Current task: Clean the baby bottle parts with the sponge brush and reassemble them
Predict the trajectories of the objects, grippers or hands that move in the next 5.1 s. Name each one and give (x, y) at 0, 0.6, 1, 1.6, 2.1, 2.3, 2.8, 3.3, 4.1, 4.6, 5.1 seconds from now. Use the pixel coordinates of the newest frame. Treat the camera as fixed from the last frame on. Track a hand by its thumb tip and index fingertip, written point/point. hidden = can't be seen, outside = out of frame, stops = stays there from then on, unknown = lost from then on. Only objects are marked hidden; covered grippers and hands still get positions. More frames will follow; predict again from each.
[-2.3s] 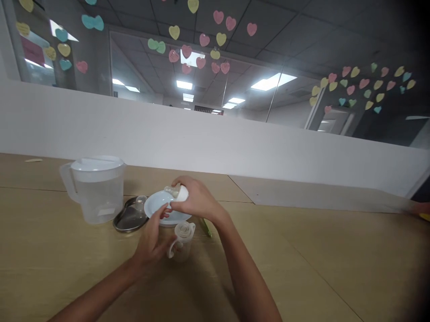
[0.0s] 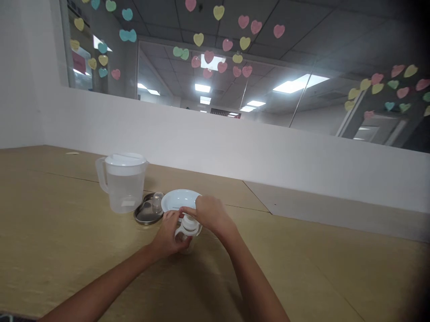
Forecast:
clear dome bottle cap: (157, 202) (157, 202) (157, 202) (157, 202) (157, 202) (157, 202) (157, 200) (156, 203) (192, 200) (190, 215) (190, 218)
left hand: (189, 234)/(187, 214) (187, 234)/(185, 214) (189, 234)/(188, 214) (195, 236)/(189, 226) (195, 239)/(190, 224) (196, 237)/(189, 224) (157, 195)/(159, 190) (158, 207)/(159, 199) (185, 225)/(179, 199) (191, 235)/(187, 210) (191, 236)/(188, 216)
right hand: (180, 207)/(196, 209) (183, 210)/(191, 209) (192, 214)/(195, 213) (187, 223)/(188, 209) (187, 229)/(185, 214) (184, 223)/(188, 211) (179, 219)/(186, 203) (183, 217)/(188, 206) (189, 209)/(187, 191) (189, 231)/(187, 209) (190, 235)/(182, 203)

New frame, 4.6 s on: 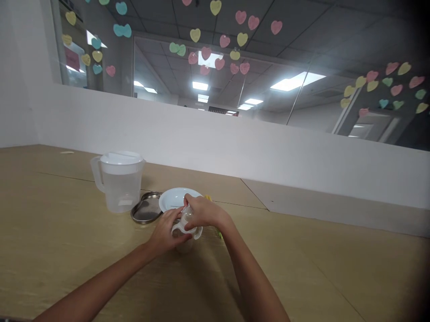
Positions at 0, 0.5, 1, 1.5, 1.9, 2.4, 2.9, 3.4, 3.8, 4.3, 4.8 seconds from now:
white screw collar ring: (188, 223) (188, 223) (188, 223) (188, 223) (188, 223) (185, 222) (188, 222) (187, 220) (188, 220) (187, 216) (189, 196)
clear silicone nipple: hidden hidden hidden (190, 214) (190, 214) (190, 215) (190, 216) (189, 213) (189, 214) (190, 209) (192, 188)
clear dome bottle cap: (188, 214) (188, 217) (190, 212) (198, 189) hidden hidden hidden hidden hidden hidden hidden
thin straw with white weight: hidden hidden hidden hidden hidden hidden hidden hidden hidden (182, 242) (185, 217)
left hand: (189, 234)/(185, 209) (189, 234)/(187, 215) (189, 234)/(185, 208) (189, 234)/(185, 213) (189, 235)/(185, 216) (187, 234)/(183, 211) (187, 235)/(185, 207) (188, 236)/(189, 210) (187, 236)/(187, 208) (188, 236)/(187, 208) (181, 216)/(185, 206)
right hand: (188, 230)/(185, 208) (189, 234)/(180, 202) (187, 221)/(185, 208) (199, 195)/(200, 184) (185, 213)/(188, 213) (184, 228)/(187, 221) (186, 227)/(184, 219) (188, 228)/(182, 215) (186, 213)/(191, 209) (194, 204)/(188, 207) (198, 183)/(193, 182)

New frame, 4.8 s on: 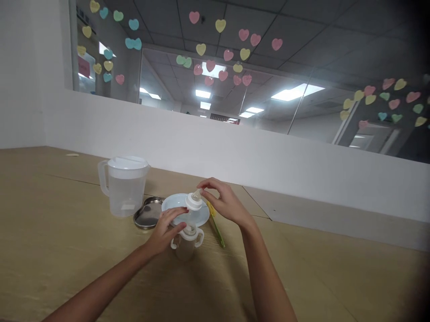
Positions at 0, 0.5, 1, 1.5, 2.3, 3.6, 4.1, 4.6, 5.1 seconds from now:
white screw collar ring: (193, 202) (194, 192) (208, 181) (202, 187) (173, 211) hidden (185, 220) stops
clear silicone nipple: (197, 195) (199, 186) (214, 179) (207, 183) (181, 207) hidden hidden hidden hidden
thin straw with white weight: (189, 224) (187, 210) (170, 211) hidden hidden hidden hidden hidden hidden
translucent lidded water pitcher: (127, 186) (127, 186) (127, 186) (127, 186) (127, 186) (129, 185) (145, 184) (159, 183) (166, 191)
left hand: (184, 222)/(188, 212) (182, 216)/(184, 216) (173, 210)/(174, 210) (173, 212)/(175, 215) (178, 215)/(177, 202) (118, 182)/(103, 176) unknown
right hand: (203, 190)/(198, 189) (205, 182)/(202, 179) (219, 177)/(218, 175) (211, 181)/(210, 179) (181, 210)/(177, 205) (200, 201)/(193, 201) (216, 185)/(210, 185) (213, 191)/(204, 190) (213, 191)/(204, 190)

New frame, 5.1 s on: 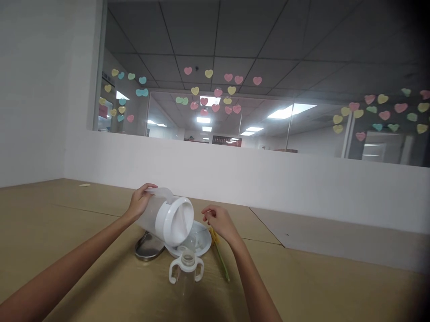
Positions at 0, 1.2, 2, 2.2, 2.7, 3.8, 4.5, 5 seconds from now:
thin straw with white weight: hidden hidden hidden hidden hidden (191, 212) (190, 214) (177, 215)
translucent lidded water pitcher: (165, 217) hidden (130, 214) stops
yellow sponge brush with green handle: (219, 254) (216, 247) (223, 237) (225, 236) (221, 227) (195, 239) (215, 226) (211, 224)
right hand: (210, 215)/(201, 215) (215, 259)/(215, 255) unknown

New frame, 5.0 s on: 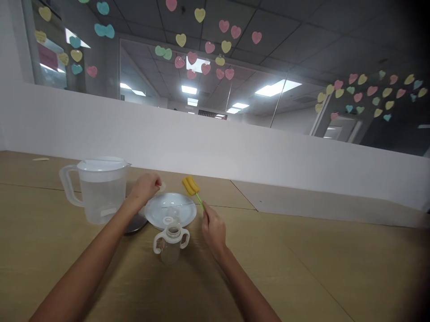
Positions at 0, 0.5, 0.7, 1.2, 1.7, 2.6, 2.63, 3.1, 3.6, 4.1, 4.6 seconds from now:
clear dome bottle cap: (171, 213) (171, 213) (171, 213) (172, 206) (187, 179) (148, 182) (149, 183) (146, 191) (144, 198) (141, 205) (141, 205)
thin straw with white weight: (161, 190) (129, 217) stops
yellow sponge brush with green handle: (198, 196) (197, 199) (196, 198) (197, 199) (199, 196) (208, 195) (207, 196) (207, 199) (203, 200) (198, 203) (192, 201)
right hand: (207, 213)/(202, 201) (206, 213)/(200, 202) (206, 213)/(200, 202) (206, 213)/(201, 203) (207, 213)/(201, 201) (210, 207)/(205, 207) (209, 207)/(205, 208) (209, 209)/(205, 210) (206, 211)/(202, 212) (201, 212)/(199, 218) (198, 215)/(193, 216)

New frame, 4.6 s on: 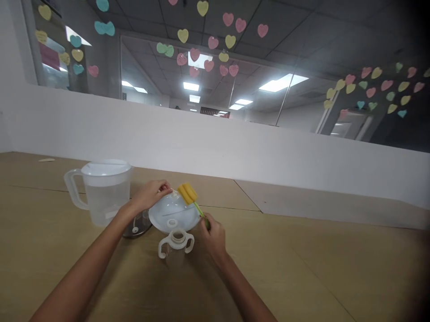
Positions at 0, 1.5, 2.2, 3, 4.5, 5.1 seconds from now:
clear baby bottle with white handles: (176, 249) (176, 249) (176, 249) (176, 249) (145, 210) (145, 203)
white screw collar ring: (172, 223) (174, 201) (155, 206) (143, 221) hidden hidden
yellow sponge brush with green handle: (196, 205) (198, 208) (182, 220) (193, 213) (179, 224) (180, 220)
left hand: (172, 189)/(171, 192) (175, 203)/(175, 205) (151, 210)/(149, 200) (147, 221)/(144, 210) (154, 218)/(154, 203) (153, 212)/(160, 200)
right hand: (202, 219)/(198, 221) (205, 221)/(200, 222) (197, 230)/(193, 224) (204, 225)/(200, 221) (197, 235)/(189, 225) (199, 233)/(193, 222)

